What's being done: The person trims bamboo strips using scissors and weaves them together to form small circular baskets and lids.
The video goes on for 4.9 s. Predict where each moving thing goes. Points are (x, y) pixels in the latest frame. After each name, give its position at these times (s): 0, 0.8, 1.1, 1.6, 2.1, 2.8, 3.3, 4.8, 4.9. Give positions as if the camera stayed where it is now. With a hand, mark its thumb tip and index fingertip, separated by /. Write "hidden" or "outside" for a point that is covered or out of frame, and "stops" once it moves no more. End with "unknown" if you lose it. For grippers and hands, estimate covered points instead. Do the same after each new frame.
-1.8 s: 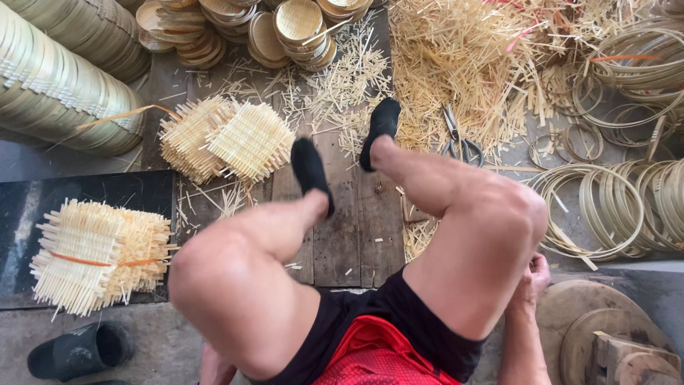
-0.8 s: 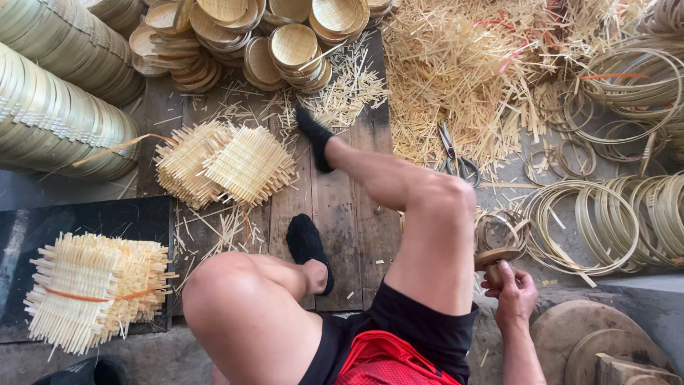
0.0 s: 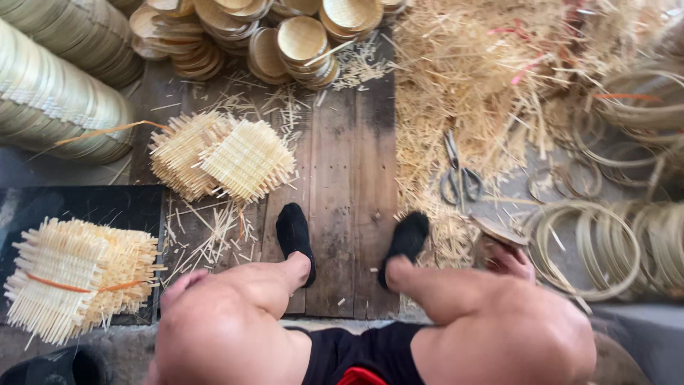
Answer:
round wooden mold with handle: (500, 235) (376, 179) (374, 175) hidden hidden hidden hidden hidden hidden
woven bamboo mat: (247, 160) (222, 142) (242, 94) (371, 165) (373, 160) (376, 153) (377, 152) (372, 164) (372, 164)
left hand: (213, 279)/(211, 274) (202, 170)/(193, 173) (201, 108)/(194, 98) (341, 170)/(338, 169) (343, 178)/(338, 172) (364, 190)/(370, 175) (360, 195)/(367, 179) (436, 162)/(443, 166) (433, 163)/(442, 165)
right hand: (500, 252)/(499, 245) (389, 196)/(389, 177) (381, 177)/(382, 176) (388, 178)/(392, 174) (388, 174)/(393, 168) (388, 172)/(397, 169) (388, 172)/(396, 169) (465, 169)/(479, 152) (457, 165)/(466, 148)

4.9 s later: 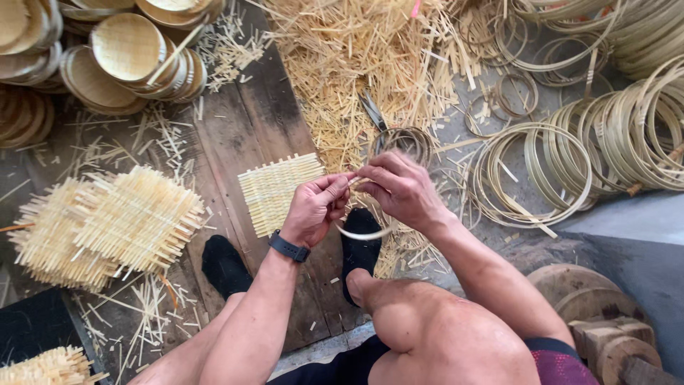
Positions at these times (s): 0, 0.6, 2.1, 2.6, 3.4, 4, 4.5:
thin bamboo ring: (366, 209) (335, 243) (274, 191) (290, 196) stops
left hand: (340, 181)/(353, 178) (280, 171)/(297, 210) (233, 169)/(243, 182) (267, 200)/(260, 193) (267, 196)/(261, 193) (269, 198)/(263, 195) (268, 192)/(258, 191)
right hand: (363, 187)/(363, 168) (315, 207)/(306, 202) (299, 166)/(300, 176) (310, 182)/(313, 177) (312, 184)/(315, 181) (315, 185)/(319, 181) (312, 176)/(316, 172)

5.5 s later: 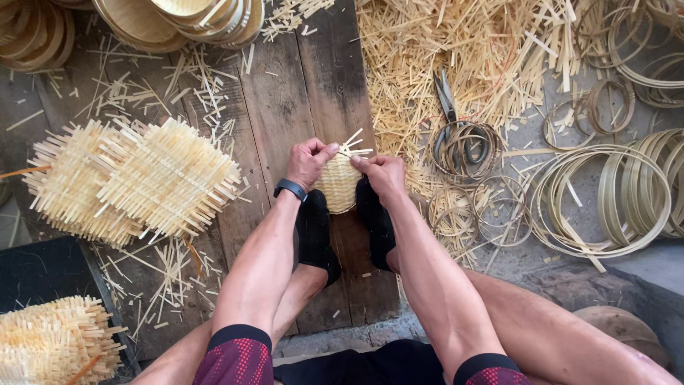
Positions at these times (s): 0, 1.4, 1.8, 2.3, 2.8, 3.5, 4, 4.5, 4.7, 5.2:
woven bamboo mat: (340, 180) (354, 150) (346, 153) (348, 155) stops
metal scissors: (451, 121) (451, 121) (439, 145) (405, 187) (417, 183) (406, 164) (410, 161) (402, 158) stops
left hand: (336, 146)/(329, 158) (353, 175)/(342, 146) (347, 176)/(345, 141) (352, 174)/(342, 151) (360, 180)/(349, 154) (362, 177)/(349, 147) (348, 182)/(358, 156) (364, 179)/(350, 154) (348, 180)/(352, 154) (359, 183)/(344, 152)
right hand: (353, 159)/(362, 170) (452, 165)/(468, 145) (439, 173)/(435, 163) (392, 193)/(395, 212) (411, 197)/(439, 189) (429, 164)/(438, 167) (432, 164)/(442, 160) (412, 168)/(434, 155) (423, 158)/(431, 158) (428, 162)/(436, 158)

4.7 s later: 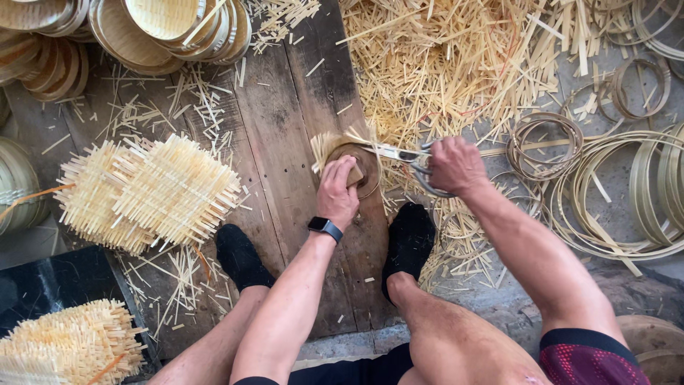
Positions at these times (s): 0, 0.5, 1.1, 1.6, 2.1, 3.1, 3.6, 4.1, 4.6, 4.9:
round wooden mold with handle: (352, 170) (350, 174) (346, 171) (346, 173) (355, 180) (356, 186) (355, 183) (359, 190) (384, 187) (349, 192)
woven bamboo mat: (346, 165) (348, 166) (346, 169) (346, 172) (355, 180) (356, 188) (355, 183) (357, 178) (164, 10) (163, 6)
thin bamboo ring: hidden hidden hidden hidden hidden (356, 188) (355, 184) (354, 181) (155, 13) (132, 6)
metal scissors: (409, 157) (409, 158) (412, 154) (407, 155) (437, 121) (440, 115) stops
left hand: (351, 184)/(353, 159) (361, 188)/(344, 157) (365, 184)/(357, 156) (354, 188)/(365, 166) (365, 184)/(344, 161) (333, 170)/(331, 168) (339, 192)/(344, 192) (338, 175)/(343, 167) (129, 69)/(180, 76) (329, 180)/(341, 189)
right hand: (432, 157)/(443, 156) (438, 161)/(447, 156) (424, 169)/(448, 151) (422, 167)/(442, 149) (439, 154)/(464, 130) (379, 179)/(379, 181) (376, 189)/(378, 195) (359, 193)/(368, 189) (399, 181)/(391, 186) (377, 181)/(355, 180)

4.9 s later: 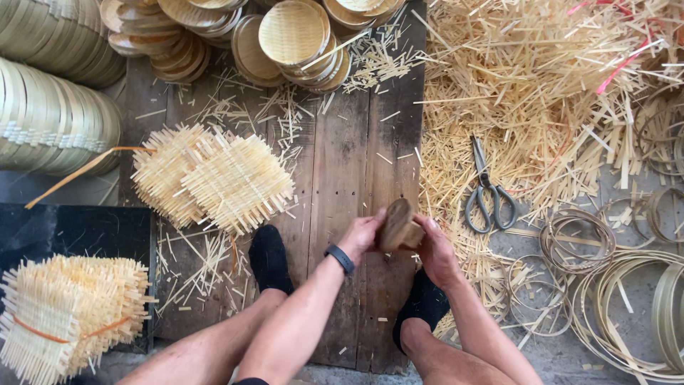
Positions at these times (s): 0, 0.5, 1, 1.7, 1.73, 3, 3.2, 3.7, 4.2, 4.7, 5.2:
round wooden mold with handle: (398, 226) (387, 219) (386, 218) hidden hidden hidden hidden hidden hidden hidden hidden
woven bamboo mat: (238, 183) (244, 182) (231, 180) (389, 220) (388, 220) (395, 215) stops
thin bamboo ring: hidden hidden hidden hidden hidden hidden (611, 236) (449, 252) (433, 316) (370, 205) (391, 220)
bundle of small bamboo rings: (577, 242) (577, 242) (577, 242) (577, 242) (577, 242) (605, 230) (605, 240) (596, 247) stops
left hand: (383, 210)/(389, 222) (226, 201)/(214, 193) (199, 200)/(198, 199) (365, 216)/(350, 200) (364, 216)/(349, 201) (394, 236)/(408, 209) (419, 233)/(418, 200) (430, 218)/(440, 217) (382, 209)/(389, 265) (320, 185)/(342, 189) (362, 186)/(363, 201)
right hand: (430, 221)/(408, 216) (407, 228)/(402, 232) (407, 228)/(402, 232) (418, 226)/(422, 224) (418, 226)/(422, 224) (575, 235)/(590, 230) (590, 240)/(595, 240) (447, 240)/(454, 220) (415, 259)/(419, 259) (430, 197)/(404, 211) (425, 194)/(419, 213)

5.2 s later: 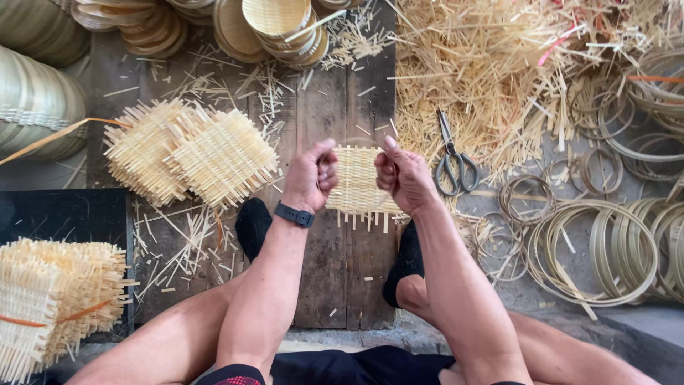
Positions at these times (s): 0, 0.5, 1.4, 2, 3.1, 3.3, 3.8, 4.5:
round wooden mold with handle: hidden hidden hidden hidden hidden hidden (371, 189) (379, 147)
woven bamboo mat: (358, 183) (358, 183) (358, 183) (358, 183) (362, 176) (360, 175) (371, 191) (375, 147)
thin bamboo ring: (357, 171) (358, 182) (361, 182) (358, 181) (362, 176) (359, 177) (371, 190) (378, 147)
left hand: (327, 140)/(329, 156) (335, 174)/(332, 170) (336, 176)/(330, 172) (335, 174)/(331, 170) (365, 146)/(357, 153) (366, 150)/(360, 152) (369, 215)/(383, 206) (376, 162)/(388, 141)
right hand: (387, 144)/(382, 163) (385, 174)/(386, 172) (385, 178)/(388, 175) (384, 177)/(387, 175) (382, 161)/(385, 176) (397, 150)/(401, 171) (468, 180)/(473, 182) (444, 187)/(454, 187)

